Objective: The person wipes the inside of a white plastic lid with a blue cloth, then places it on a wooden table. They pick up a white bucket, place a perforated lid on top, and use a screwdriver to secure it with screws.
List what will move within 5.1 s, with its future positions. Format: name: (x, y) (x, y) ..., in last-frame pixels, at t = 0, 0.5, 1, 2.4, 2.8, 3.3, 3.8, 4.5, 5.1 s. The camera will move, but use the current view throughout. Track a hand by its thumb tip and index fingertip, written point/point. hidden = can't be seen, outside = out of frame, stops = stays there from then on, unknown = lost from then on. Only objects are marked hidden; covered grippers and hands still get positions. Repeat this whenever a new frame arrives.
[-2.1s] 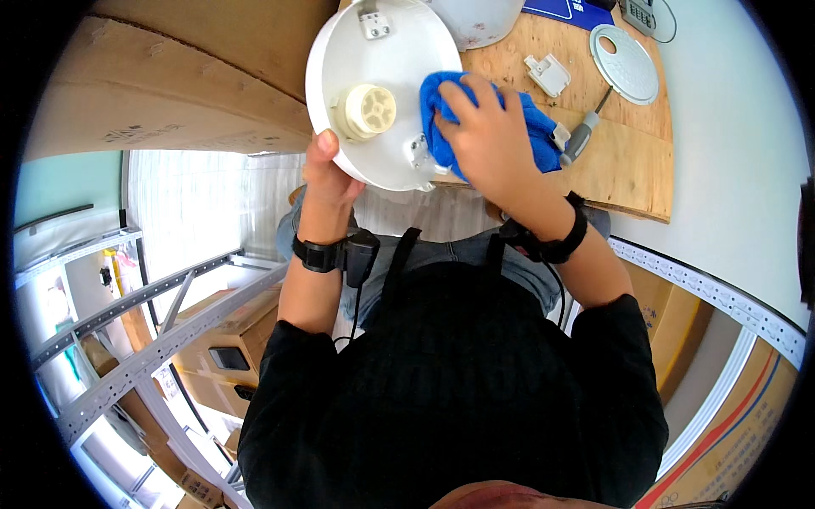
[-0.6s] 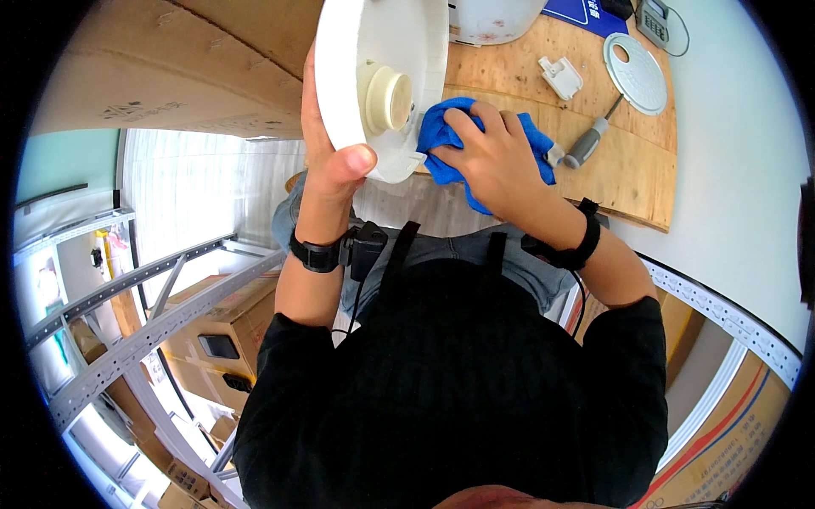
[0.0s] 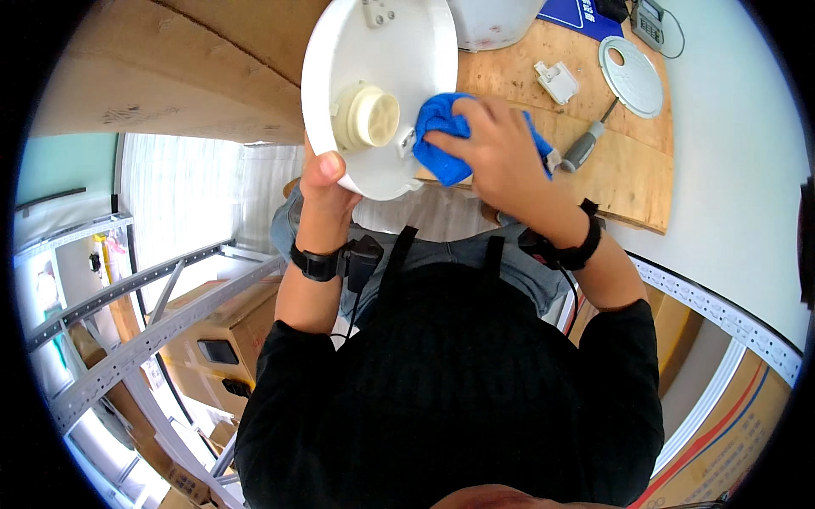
white plastic lid with handle: (379, 92) (400, 120) (405, 123) (374, 74) (372, 84) (347, 84) (408, 128) stops
blue cloth: (469, 137) (502, 91) (503, 113) (448, 187) (439, 180) (440, 165) (538, 111) (490, 120) (495, 124)
left hand: (338, 156)/(356, 77) (350, 146)/(388, 99) (354, 144)/(395, 102) (413, 159)/(325, 40) (400, 172)/(312, 47) (343, 169)/(302, 67) (409, 196)/(442, 117) (412, 190)/(452, 126) (424, 186)/(450, 119)
right hand: (466, 146)/(439, 132) (489, 90)/(465, 75) (496, 100)/(470, 81) (450, 179)/(410, 148) (430, 174)/(399, 160) (440, 158)/(409, 137) (558, 112)/(552, 61) (489, 120)/(480, 80) (491, 118)/(484, 77)

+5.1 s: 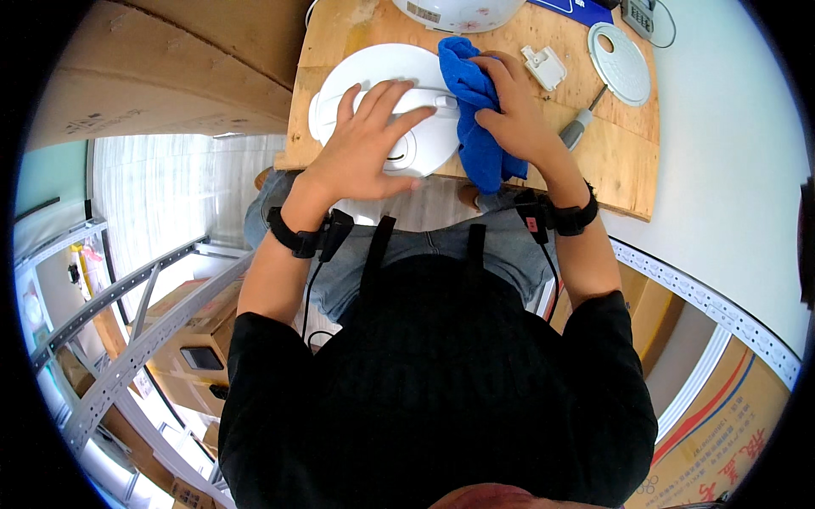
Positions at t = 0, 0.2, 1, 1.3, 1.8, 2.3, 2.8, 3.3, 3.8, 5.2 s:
blue cloth: (480, 112) (473, 111) (457, 110) (454, 107) (475, 62) (424, 79) (399, 75) (384, 68) (381, 61) (455, 67)
left hand: (404, 178)/(432, 107) (411, 159)/(413, 85) (387, 114)/(370, 91) (392, 116)/(355, 77) (384, 120)/(335, 70) (377, 120)/(330, 71) (378, 119)/(327, 68) (380, 119)/(315, 65) (377, 116)/(305, 66) (380, 113)/(321, 69)
right hand: (475, 105)/(470, 62) (474, 113)/(461, 74) (474, 120)/(440, 96) (466, 110)/(434, 85) (479, 55)/(437, 21) (443, 83)/(412, 77) (393, 72)/(380, 76) (377, 76)/(366, 82) (366, 73)/(339, 75) (436, 55)/(412, 41)

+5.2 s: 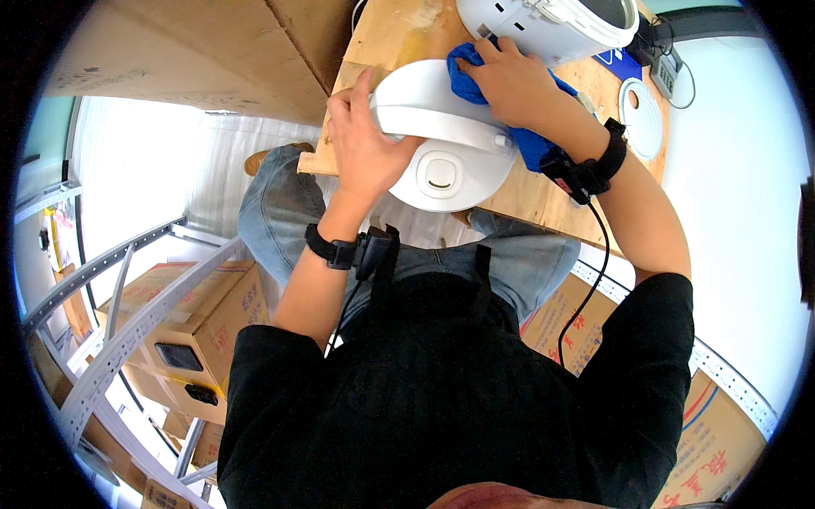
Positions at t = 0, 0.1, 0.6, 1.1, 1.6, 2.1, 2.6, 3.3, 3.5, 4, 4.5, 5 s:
white plastic lid with handle: (443, 132) (444, 133) (445, 136) (446, 135) (444, 134) (437, 133) (433, 133) (451, 134) (479, 149) stops
blue cloth: (503, 99) (507, 101) (530, 135) (552, 110) (531, 126) (490, 138) (474, 124) (580, 141) (562, 146) (504, 150) (386, 43) outside
left hand: (421, 130)/(371, 70) (420, 131)/(374, 73) (410, 130)/(371, 76) (406, 129)/(385, 83) (408, 129)/(393, 87) (406, 133)/(395, 97) (397, 129)/(393, 95) (408, 132)/(409, 79) (514, 212)/(516, 103) (522, 172)/(504, 116) (457, 118)/(407, 22) outside
right hand: (487, 83)/(464, 61) (496, 88)/(471, 65) (539, 134)/(503, 93) (562, 101)/(526, 69) (558, 128)/(538, 82) (500, 144)/(486, 100) (467, 121)/(454, 86) (601, 149)/(644, 127) (569, 171)/(627, 130) (565, 166)/(587, 116) (462, 174)/(449, 32) (529, 125)/(533, 98)

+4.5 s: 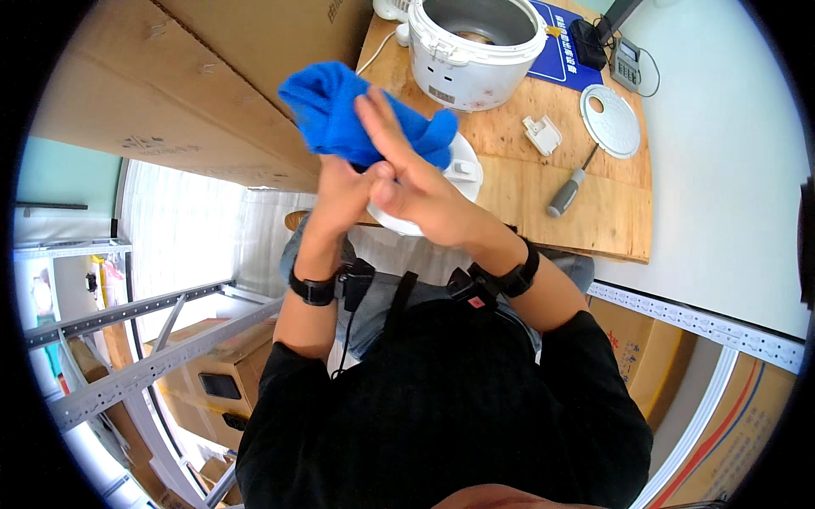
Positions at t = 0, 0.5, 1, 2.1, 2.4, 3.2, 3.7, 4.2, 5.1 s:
white plastic lid with handle: (427, 178) (427, 178) (424, 169) (436, 171) (437, 171) (540, 159) (581, 86) (552, 73) (560, 74)
blue cloth: (353, 117) (361, 71) (392, 78) (411, 77) (400, 70) stops
left hand: (397, 155)/(361, 100) (354, 73)/(325, 39) (390, 99)/(356, 72) (419, 103)/(409, 52) (430, 186)/(440, 149) (521, 157)/(537, 136) (565, 137)/(566, 100) (523, 115)/(529, 96) (447, 71)/(442, 34)
right hand: (371, 176)/(372, 102) (476, 151)/(475, 130) (455, 182)/(452, 157) (501, 151)/(503, 130) (515, 96)/(521, 56) (564, 182)/(573, 154) (581, 110)/(596, 100) (551, 87)/(567, 83) (512, 76)/(519, 38)

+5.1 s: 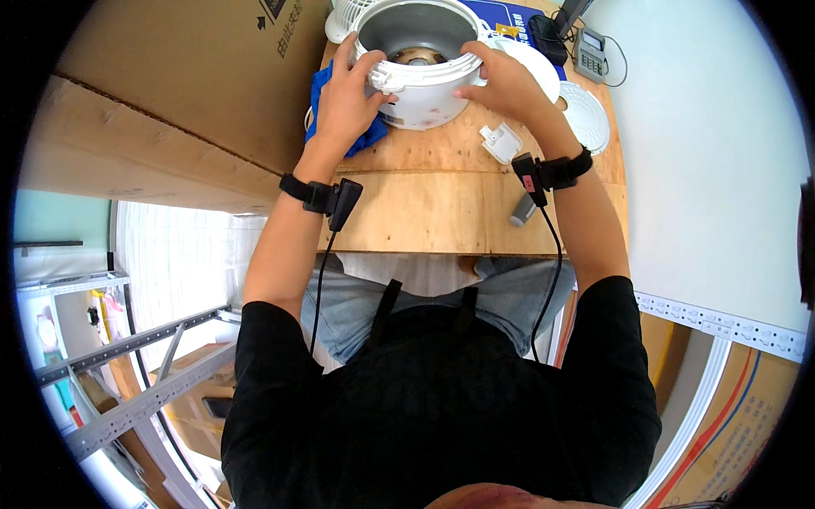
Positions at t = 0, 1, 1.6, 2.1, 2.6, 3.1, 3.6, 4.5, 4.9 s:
white bucket-shaped cooker body: (419, 56) (402, 118) (405, 137) (408, 131) (418, 177) (407, 142) (406, 137) (411, 139) (410, 144)
left hand: (391, 94)/(381, 58) (391, 178)/(374, 141) (390, 208)/(351, 144) (344, 116)/(342, 89) (345, 172)/(340, 137) (337, 131)/(336, 105) (330, 126)/(331, 103) (335, 97)/(350, 82) (489, 212)/(499, 166)
right hand: (458, 89)/(462, 47) (459, 155)/(464, 109) (470, 173)/(469, 122) (479, 97)/(476, 79) (494, 137)/(485, 114) (481, 105)/(476, 85) (471, 97)/(461, 83) (474, 82)/(458, 88) (580, 115)/(569, 112)

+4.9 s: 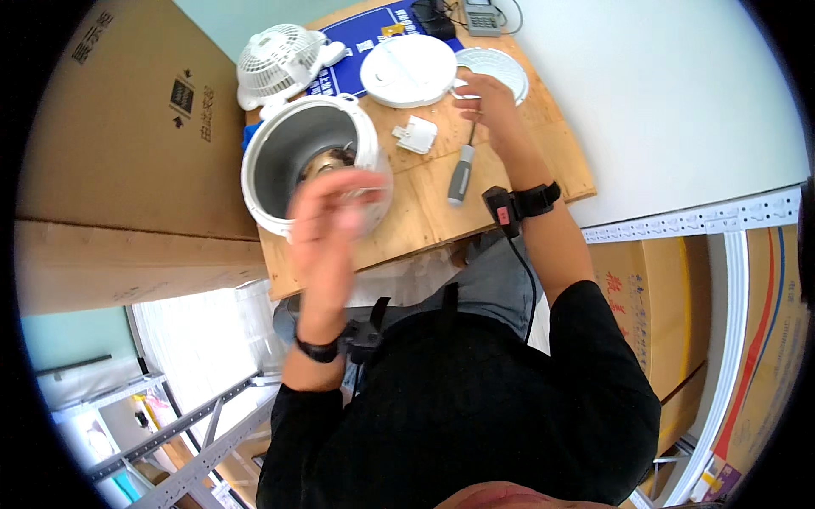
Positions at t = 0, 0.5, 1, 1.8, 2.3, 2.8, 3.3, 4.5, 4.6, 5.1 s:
gray-handled screwdriver: (462, 168) (452, 172) (507, 127) (521, 72) (557, 80) (583, 89) (388, 100) (386, 114) (387, 120) (369, 98)
round perforated metal lid: (493, 76) (493, 76) (493, 76) (485, 82) (508, 86) (506, 62) (292, 149) (293, 164) (293, 170) (285, 170)
left hand: (353, 209)/(351, 165) (466, 156)/(451, 137) (506, 101)/(490, 97) (464, 96)/(461, 105) (473, 103)/(472, 111) (454, 96)/(462, 100) (251, 195)/(231, 173) (246, 195)/(244, 174) (243, 192)/(244, 172) (217, 159)/(222, 135)
right hand: (466, 76)/(461, 79) (488, 122)/(492, 126) (498, 130)/(493, 123) (514, 73)/(515, 79) (543, 77)/(542, 75) (568, 80)/(566, 68) (363, 110)/(361, 96) (362, 129)/(357, 114) (363, 133)/(358, 119) (328, 91)/(332, 91)

